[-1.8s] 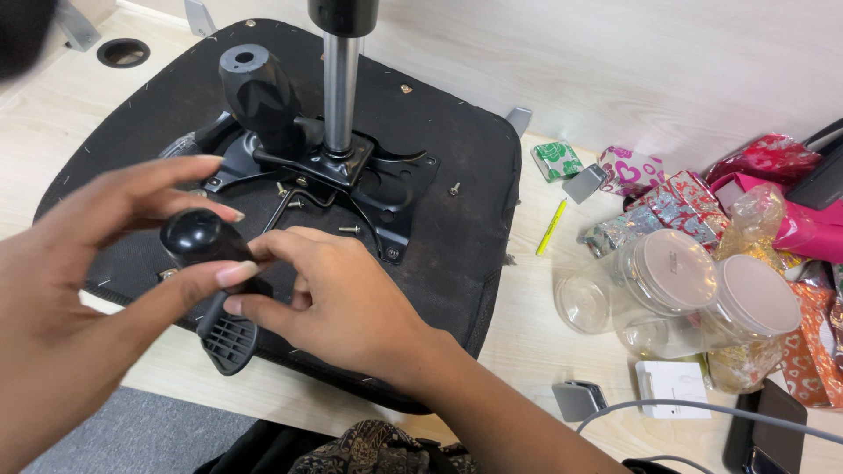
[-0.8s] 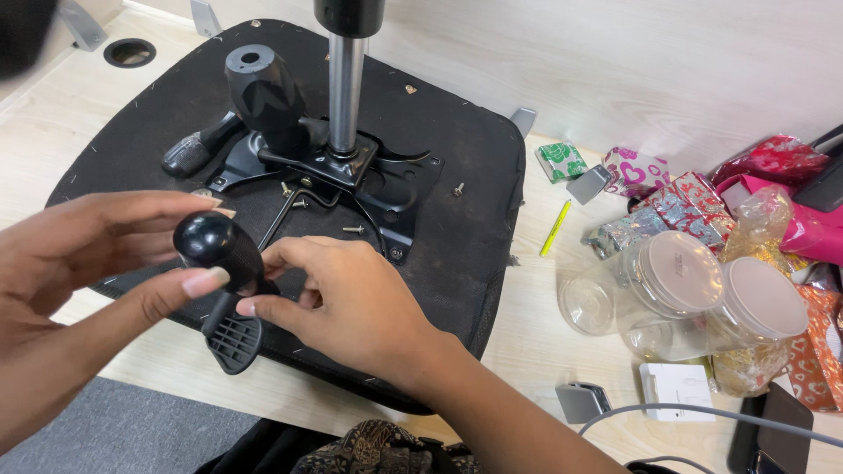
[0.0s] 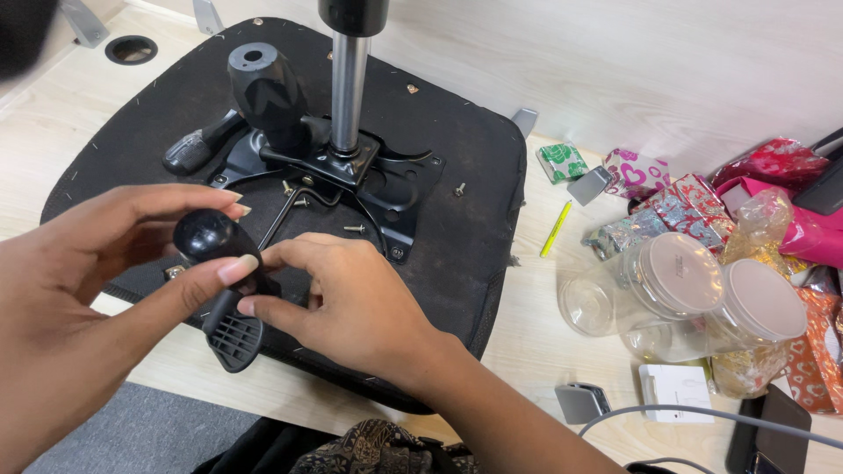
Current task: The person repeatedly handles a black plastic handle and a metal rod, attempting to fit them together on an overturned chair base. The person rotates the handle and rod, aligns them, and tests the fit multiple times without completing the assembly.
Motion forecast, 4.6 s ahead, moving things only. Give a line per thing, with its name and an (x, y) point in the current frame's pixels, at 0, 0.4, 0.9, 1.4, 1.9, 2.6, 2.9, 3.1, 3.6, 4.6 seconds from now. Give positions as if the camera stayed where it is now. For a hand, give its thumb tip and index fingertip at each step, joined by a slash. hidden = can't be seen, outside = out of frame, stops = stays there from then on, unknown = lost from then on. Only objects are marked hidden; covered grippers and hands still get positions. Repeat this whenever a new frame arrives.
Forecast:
black-handled screwdriver: (224, 250) (252, 265) (222, 251) (245, 248) (255, 257) (253, 248) stops
left hand: (235, 269)/(227, 208) (314, 283)/(310, 215) (214, 272)/(204, 219) (234, 270)/(249, 219) (231, 289)/(258, 217) (221, 257)/(255, 207) (248, 279)/(265, 211) (234, 253)/(239, 192) (235, 257)/(251, 178) (275, 284)/(287, 203)
right hand: (243, 315)/(257, 273) (255, 323)/(276, 281) (244, 309)/(250, 266) (245, 311)/(261, 263) (261, 310)/(274, 252) (259, 301)/(268, 246) (242, 309)/(269, 246) (253, 316)/(258, 241) (236, 330)/(253, 232) (244, 304)/(274, 235)

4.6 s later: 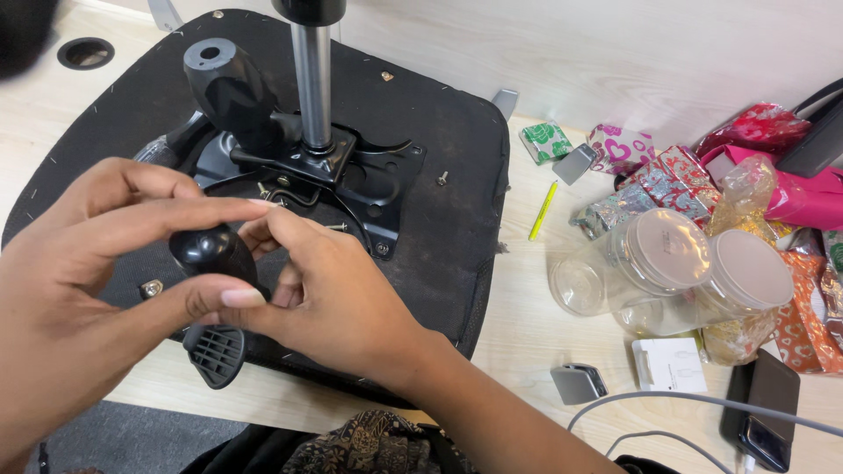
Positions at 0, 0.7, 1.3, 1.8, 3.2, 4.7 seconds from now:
black-handled screwdriver: (219, 257) (218, 246) (227, 251) (238, 240) (242, 232) (251, 230)
left hand: (245, 297)/(252, 210) (258, 270)/(250, 203) (236, 261)/(273, 204) (246, 250)/(233, 168) (258, 241)/(247, 173) (251, 221)/(249, 159)
right hand: (211, 321)/(241, 245) (215, 311)/(251, 246) (240, 304)/(232, 251) (225, 297)/(254, 245) (224, 289)/(253, 230) (233, 278)/(260, 228)

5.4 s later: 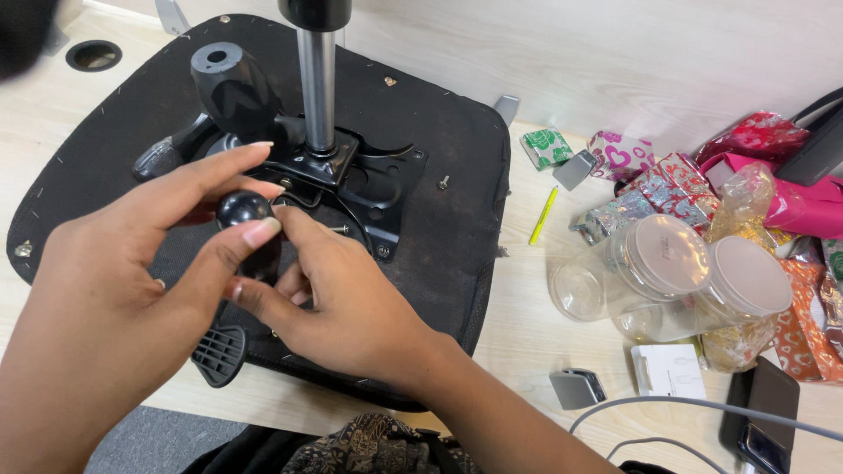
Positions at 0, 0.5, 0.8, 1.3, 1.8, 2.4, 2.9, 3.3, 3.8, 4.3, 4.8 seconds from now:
black-handled screwdriver: (252, 230) (255, 243) (255, 235) (245, 235) (228, 265) (242, 281) (234, 282) (242, 282) (246, 291) (240, 282) (231, 282)
left hand: (257, 231)/(256, 155) (278, 263)/(282, 218) (256, 244)/(270, 186) (256, 242)/(252, 174) (224, 274)/(255, 239) (235, 172)/(276, 194) (242, 174)/(275, 209) (264, 191)/(294, 225) (268, 238)/(284, 281) (206, 143)/(253, 197) (236, 174)/(257, 242)
right hand: (237, 294)/(258, 231) (248, 295)/(283, 248) (240, 288)/(261, 215) (239, 295)/(263, 213) (219, 324)/(234, 249) (227, 321)/(233, 271) (217, 334)/(225, 267) (229, 326)/(242, 281) (213, 344)/(233, 308) (229, 321)/(238, 269) (221, 330)/(251, 283)

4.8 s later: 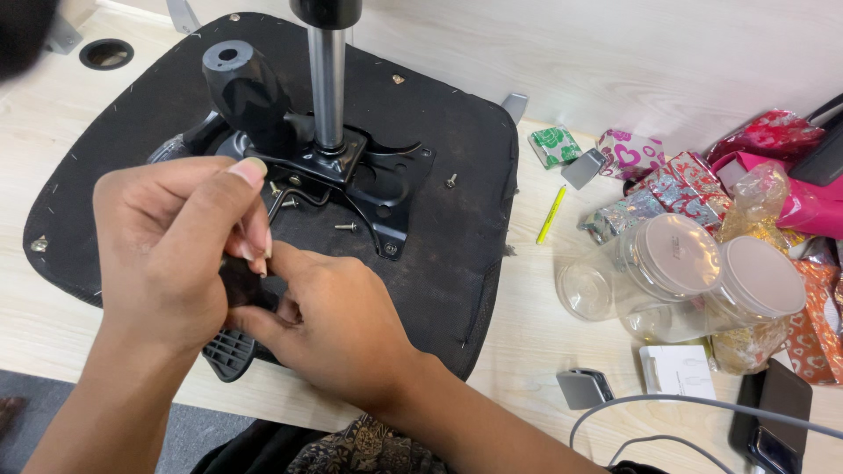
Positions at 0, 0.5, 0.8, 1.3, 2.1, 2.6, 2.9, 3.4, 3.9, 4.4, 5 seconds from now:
black-handled screwdriver: (238, 279) (224, 292) (220, 264) (247, 277) (206, 263) (217, 250) (249, 278) (241, 273) (219, 264) (236, 263) (212, 254)
left hand: (244, 171)/(264, 239) (259, 240)/(215, 299) (196, 163)/(240, 239) (247, 167)/(266, 238) (246, 231)/(198, 298) (261, 191)/(256, 228) (227, 144)/(271, 244) (250, 171)/(264, 255) (261, 201)/(232, 285) (228, 174)/(259, 219) (239, 175)/(252, 242)
right hand: (228, 326)/(258, 280) (203, 342)/(241, 297) (218, 323)/(252, 282) (249, 316)/(239, 267) (244, 314)/(233, 301) (272, 307)/(251, 256) (252, 316)/(243, 282) (245, 310)/(237, 283) (237, 313)/(232, 294) (252, 305)/(257, 285) (243, 305)/(254, 278)

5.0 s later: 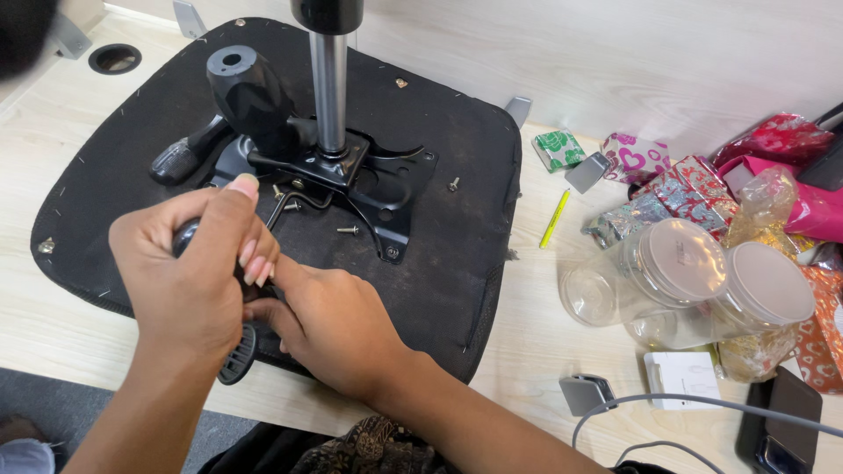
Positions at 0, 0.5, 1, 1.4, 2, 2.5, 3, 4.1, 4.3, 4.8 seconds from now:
black-handled screwdriver: (217, 257) (210, 254) (250, 245) (303, 270) (434, 365) (525, 317) (512, 235) (488, 304) (487, 298) (482, 287)
black office chair seat with metal post and lever: (306, 194) (306, 194) (306, 194) (306, 194) (306, 194) (306, 194) (306, 194) (302, 211) stops
left hand: (245, 179)/(257, 245) (258, 210)/(234, 280) (306, 221)/(271, 267) (306, 226)/(320, 175) (234, 310)/(240, 287) (232, 336)/(248, 310) (236, 320)/(253, 309) (268, 319)/(154, 336) (264, 320)/(188, 315) (268, 308)/(153, 338)
right hand: (247, 307)/(258, 281) (239, 313)/(238, 291) (267, 304)/(265, 282) (289, 322)/(297, 313) (384, 361)/(397, 326) (478, 307)/(486, 307) (483, 255)/(499, 240) (461, 296)/(483, 286) (461, 293)/(481, 283) (458, 290)/(486, 252)

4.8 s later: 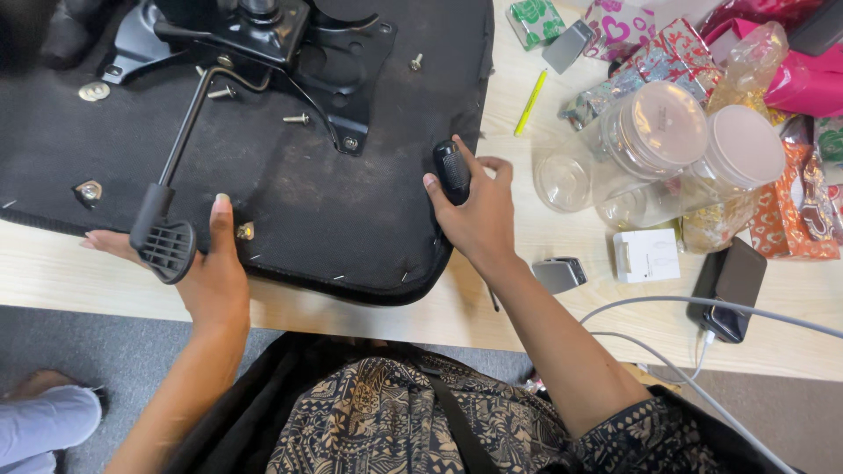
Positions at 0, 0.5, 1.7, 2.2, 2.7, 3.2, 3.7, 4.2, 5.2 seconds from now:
black-handled screwdriver: (454, 178) (493, 92) (520, 86) (546, 138) (549, 126) (543, 78) (231, 105) (117, 175) (90, 194)
black office chair seat with metal post and lever: (248, 87) (255, 87) (263, 100) (276, 115) (260, 107) (226, 114) (172, 145) stops
left hand: (224, 208)/(98, 244) (197, 182)/(80, 222) (191, 188)/(76, 212) (183, 202)/(59, 221) (178, 205)/(58, 207) (153, 186)/(4, 181) (109, 282)/(46, 218) (67, 172)/(100, 162) (107, 163)/(136, 146)
right hand: (430, 181)/(459, 141) (471, 88)/(498, 89) (490, 86)/(496, 97) (516, 130)/(524, 147) (515, 113)/(528, 125) (495, 62)/(532, 85) outside/(215, 120) (110, 99)/(105, 199) (66, 115)/(55, 178)

